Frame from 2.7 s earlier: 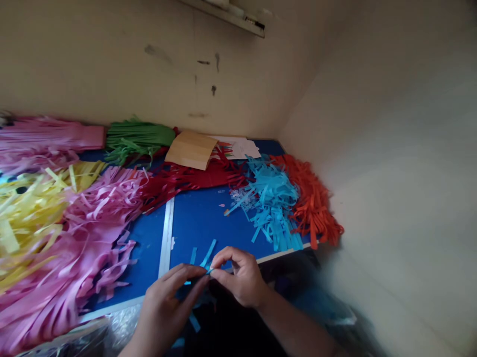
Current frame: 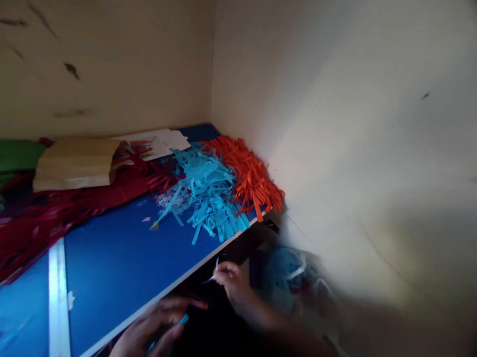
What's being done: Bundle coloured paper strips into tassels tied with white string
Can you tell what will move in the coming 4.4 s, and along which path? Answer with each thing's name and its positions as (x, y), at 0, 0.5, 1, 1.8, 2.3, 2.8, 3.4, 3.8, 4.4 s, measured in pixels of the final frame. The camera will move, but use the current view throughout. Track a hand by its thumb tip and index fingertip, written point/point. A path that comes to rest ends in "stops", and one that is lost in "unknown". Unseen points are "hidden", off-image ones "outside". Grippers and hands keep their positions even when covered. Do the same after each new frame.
light blue paper tassel: hidden (182, 330) outside hidden hidden outside hidden hidden outside
dark red fringed paper sheet: (93, 201) (93, 201) (93, 201) (93, 201) (93, 201) (93, 201) (93, 201) (94, 201) (99, 190)
white string: (213, 275) (226, 268) (213, 269) (139, 326) (136, 319) (160, 293) (236, 189) stops
right hand: (213, 273)/(214, 278) (263, 212)/(265, 213) (216, 218)/(217, 223) (101, 349)/outside outside/(97, 355) (155, 247)/(152, 265) (131, 204)/(130, 204) (132, 199)/(133, 198) (124, 186)/(117, 189)

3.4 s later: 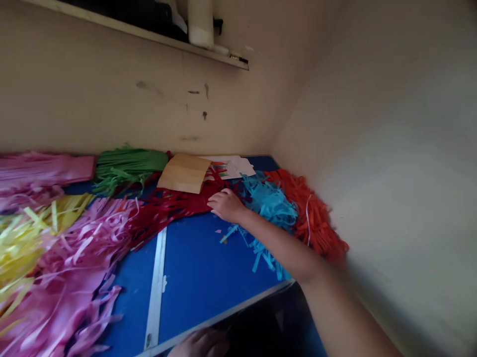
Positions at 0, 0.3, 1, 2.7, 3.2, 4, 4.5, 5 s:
dark red fringed paper sheet: (186, 202) (189, 200) (196, 192) (197, 284) (202, 288) (204, 282) (196, 292) (204, 283)
right hand: (214, 210)/(211, 210) (211, 205)/(211, 204) (212, 194)/(205, 194) (216, 311)/(212, 311) (211, 323)/(216, 283) (213, 318)/(211, 317) (220, 314)/(217, 315) (220, 309)/(217, 310)

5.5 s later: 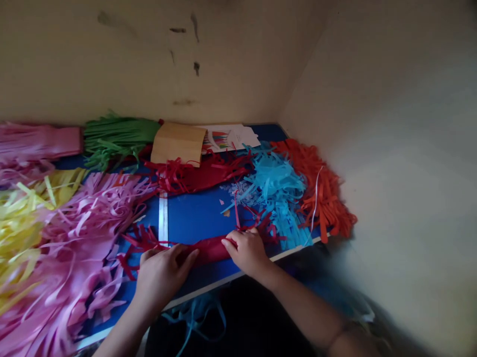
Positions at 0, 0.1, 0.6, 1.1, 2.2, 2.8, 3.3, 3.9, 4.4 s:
dark red fringed paper sheet: (209, 250) (208, 249) (209, 249) (210, 250) (209, 242) (209, 239) (206, 241) (211, 247) (207, 246)
left hand: (195, 250)/(187, 254) (193, 246)/(185, 253) (194, 244)/(185, 254) (198, 263)/(203, 250) (195, 243)/(188, 252) (194, 244)/(202, 244) (193, 243)/(200, 243) (195, 258)/(205, 251) (188, 256)/(189, 255)
right hand: (223, 241)/(227, 243) (223, 239)/(227, 243) (226, 239)/(229, 241) (229, 264)/(220, 252) (224, 235)/(231, 239) (220, 242)/(222, 245) (214, 239)/(217, 241) (223, 242)/(222, 245) (228, 239)/(232, 239)

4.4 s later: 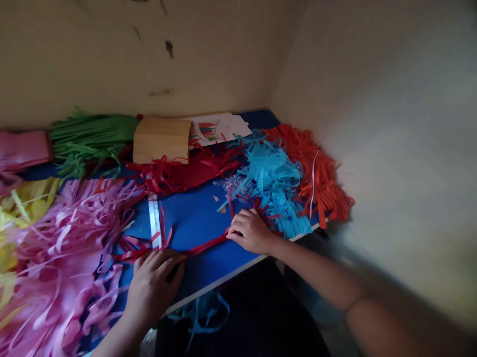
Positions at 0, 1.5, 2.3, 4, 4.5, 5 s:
dark red fringed paper sheet: (205, 246) (205, 242) (206, 245) (209, 299) (216, 306) hidden
left hand: (185, 259)/(187, 257) (197, 246)/(200, 245) (185, 257)/(192, 253) (207, 319)/(212, 312) (216, 329)/(221, 310) unknown
right hand: (226, 236)/(230, 235) (213, 237)/(217, 237) (219, 237)/(224, 237) (211, 321)/(217, 297) (214, 303)/(222, 294) (242, 209)/(239, 210)

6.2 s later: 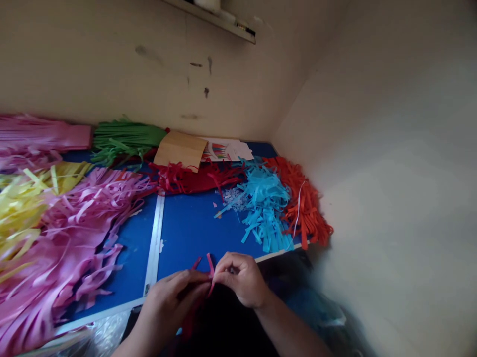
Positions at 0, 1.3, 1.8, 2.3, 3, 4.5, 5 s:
dark red fringed paper sheet: (195, 296) (206, 284) (208, 290) (211, 297) (186, 315) (196, 312) (196, 312)
white string: (299, 206) (299, 206) (298, 215) (224, 254) (191, 271) (302, 212) (302, 212)
pink fringed paper sheet: (63, 248) (63, 248) (63, 248) (63, 248) (63, 248) (63, 248) (35, 263)
right hand: (209, 277)/(214, 281) (234, 256)/(237, 259) (309, 189)/(305, 190) (228, 238)/(223, 248) (195, 272)/(192, 286) (219, 229)/(215, 224) (71, 288)/(73, 255)

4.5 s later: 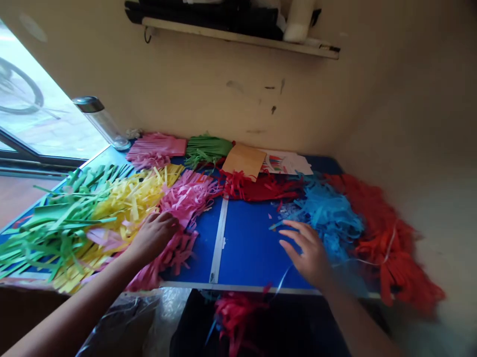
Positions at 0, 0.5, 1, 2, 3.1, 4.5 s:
pink fringed paper sheet: (168, 233) (164, 228) (121, 146) (270, 236) (263, 238) (263, 235)
left hand: (177, 229)/(181, 232) (168, 217)/(163, 218) (131, 136)/(136, 133) (259, 262)/(271, 252) (248, 255)/(248, 249) (244, 241)/(247, 241)
right hand: (282, 240)/(278, 234) (174, 252)/(176, 229) (153, 271)/(166, 244) (277, 253)/(276, 232) (270, 250)/(266, 253) (261, 253)/(256, 241)

